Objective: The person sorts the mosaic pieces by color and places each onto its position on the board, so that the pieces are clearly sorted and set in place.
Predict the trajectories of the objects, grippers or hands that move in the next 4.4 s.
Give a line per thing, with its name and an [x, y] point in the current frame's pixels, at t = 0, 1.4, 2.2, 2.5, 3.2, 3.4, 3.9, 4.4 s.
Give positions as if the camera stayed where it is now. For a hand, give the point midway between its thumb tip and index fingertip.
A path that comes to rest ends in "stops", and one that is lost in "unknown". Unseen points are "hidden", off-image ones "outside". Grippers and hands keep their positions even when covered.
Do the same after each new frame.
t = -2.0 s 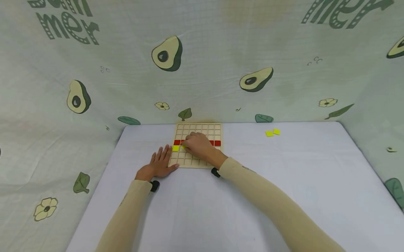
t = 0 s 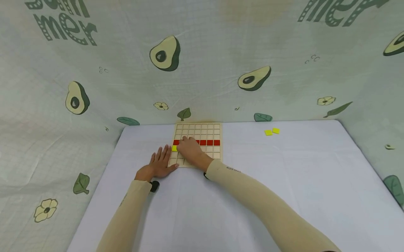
yellow square tile: [268, 132] [268, 132] [268, 132] [269, 132] [269, 132] [269, 132] [267, 134] [258, 135]
right hand: [182, 151] [186, 155] [239, 142] [260, 139] [273, 134] [273, 134] [270, 135] [261, 135]

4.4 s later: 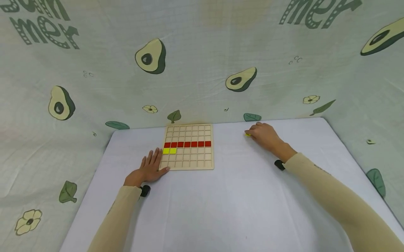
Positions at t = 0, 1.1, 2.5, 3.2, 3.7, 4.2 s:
yellow square tile: [248, 134] [192, 149] [179, 150] stops
right hand: [251, 135] [191, 150] [180, 152] [182, 152] [184, 155] [204, 151]

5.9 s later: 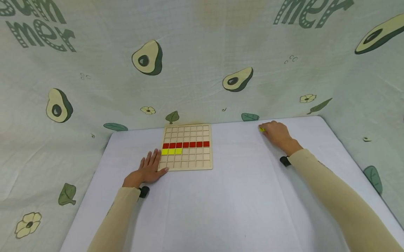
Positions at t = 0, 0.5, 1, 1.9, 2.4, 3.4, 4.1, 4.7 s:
yellow square tile: [262, 130] [260, 131] [256, 131] [211, 144] [194, 148] [182, 150] stops
right hand: [265, 130] [264, 131] [258, 131] [212, 144] [194, 150] [183, 152] [184, 153] [189, 156]

